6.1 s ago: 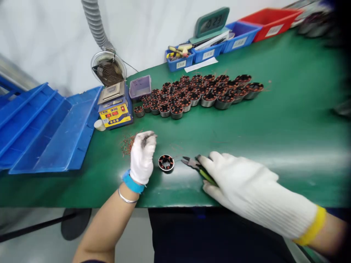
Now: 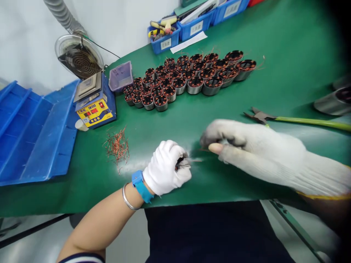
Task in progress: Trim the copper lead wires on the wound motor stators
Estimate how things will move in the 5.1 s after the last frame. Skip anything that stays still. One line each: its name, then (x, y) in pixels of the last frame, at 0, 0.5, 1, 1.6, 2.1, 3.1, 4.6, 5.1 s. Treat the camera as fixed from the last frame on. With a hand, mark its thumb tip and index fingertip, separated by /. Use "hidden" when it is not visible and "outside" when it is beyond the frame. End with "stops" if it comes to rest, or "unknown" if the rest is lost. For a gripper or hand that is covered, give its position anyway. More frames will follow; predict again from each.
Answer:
green-handled cutting pliers: (271, 120) (271, 120) (271, 120) (271, 120) (271, 120) (271, 120) (271, 120) (247, 135)
copper-wound motor stator: (181, 163) (183, 160) (184, 162) (181, 161) (179, 157) (188, 163) (161, 157) (157, 153)
left hand: (183, 164)/(184, 161) (184, 162)/(183, 160) (185, 162)/(184, 160) (187, 171)/(182, 152) (184, 162)/(182, 152) (206, 215)/(189, 190) (170, 160)/(167, 150) (163, 150)/(167, 153)
right hand: (206, 147)/(200, 145) (187, 163)/(195, 164) unknown

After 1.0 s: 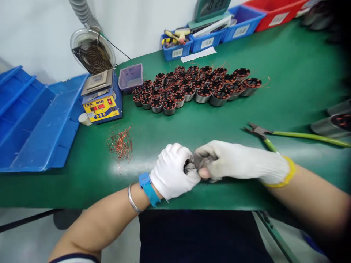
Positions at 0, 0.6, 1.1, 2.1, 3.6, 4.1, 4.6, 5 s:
green-handled cutting pliers: (268, 136) (268, 136) (268, 136) (268, 136) (268, 136) (248, 147) (225, 160) (194, 170)
copper-wound motor stator: (189, 167) (188, 165) (187, 161) (197, 167) (167, 158) (163, 154) stops
left hand: (190, 167)/(188, 165) (191, 175)/(188, 157) (192, 166)/(188, 156) (213, 220)/(197, 194) (174, 163)/(172, 153) (168, 153)/(171, 156) stops

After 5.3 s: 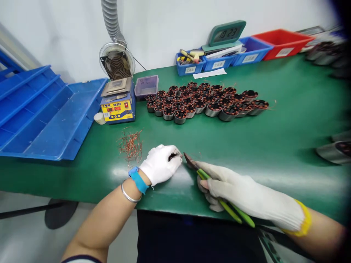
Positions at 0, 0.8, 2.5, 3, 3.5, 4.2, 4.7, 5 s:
green-handled cutting pliers: (203, 174) (197, 169) hidden (273, 150) stops
copper-wound motor stator: (172, 157) (216, 146) (323, 136) (323, 136) hidden hidden hidden hidden
copper-wound motor stator: (180, 117) (180, 117) (185, 128) (187, 175) (183, 166) (183, 166) (185, 167) (186, 167)
left hand: (179, 157)/(180, 158) (159, 129)/(156, 128) (190, 133)/(185, 128) (198, 198)/(187, 144) (200, 182)/(174, 134) (195, 176)/(173, 134) (195, 180)/(171, 130) (195, 178)/(171, 131)
right hand: (198, 183)/(187, 168) (214, 148)/(214, 134) unknown

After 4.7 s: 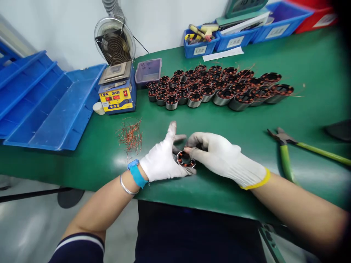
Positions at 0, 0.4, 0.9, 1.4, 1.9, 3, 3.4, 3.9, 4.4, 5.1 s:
copper-wound motor stator: (186, 160) (187, 160) (181, 156) (180, 155) (181, 156) (183, 157) (182, 157) (186, 160) (189, 159) (189, 159)
left hand: (196, 173)/(173, 120) (196, 171)/(173, 121) (190, 168)/(183, 127) (190, 168)/(188, 137) (188, 167)/(187, 130) (191, 169)/(189, 148) (191, 168)/(188, 148) (189, 165)/(195, 157) (190, 164)/(193, 157) (192, 163)/(193, 152)
right hand: (186, 148)/(189, 152) (186, 147)/(185, 150) (200, 156)/(199, 142) (201, 143)/(208, 149) (193, 151)/(199, 158) (210, 151)/(211, 142) (196, 159)/(191, 158) (201, 160)/(214, 169) (205, 154)/(219, 167) (197, 155)/(207, 164)

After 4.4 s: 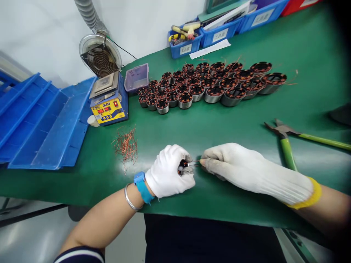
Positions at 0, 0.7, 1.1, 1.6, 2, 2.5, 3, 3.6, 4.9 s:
copper-wound motor stator: (184, 166) (184, 165) (189, 169) (191, 168) (189, 168) (188, 169) (189, 172) (185, 170) (186, 173)
left hand: (185, 171)/(188, 164) (187, 170)/(187, 158) (189, 169)/(190, 164) (190, 169)/(191, 163) (187, 168)/(190, 164) (187, 167)/(188, 164) (190, 171)/(191, 167) (188, 183)/(191, 164) (176, 151)/(190, 178)
right hand: (199, 159)/(216, 171) (192, 161)/(203, 168) (199, 161)/(212, 172) (209, 171)/(214, 165) (213, 152)/(232, 167) (192, 173)/(205, 183) (197, 173)/(213, 183) (182, 172)/(196, 180) (197, 173)/(206, 183)

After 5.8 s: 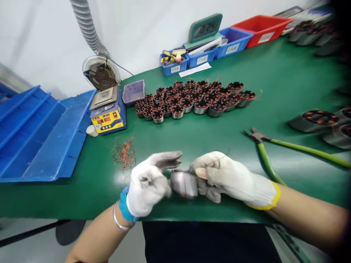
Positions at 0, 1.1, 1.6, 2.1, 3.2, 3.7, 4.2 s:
green-handled cutting pliers: (264, 142) hidden hidden (244, 149) (193, 174) (180, 180) (197, 182)
copper-wound motor stator: (184, 184) (166, 167) (168, 164) (169, 161) (170, 165) (158, 169) (274, 131)

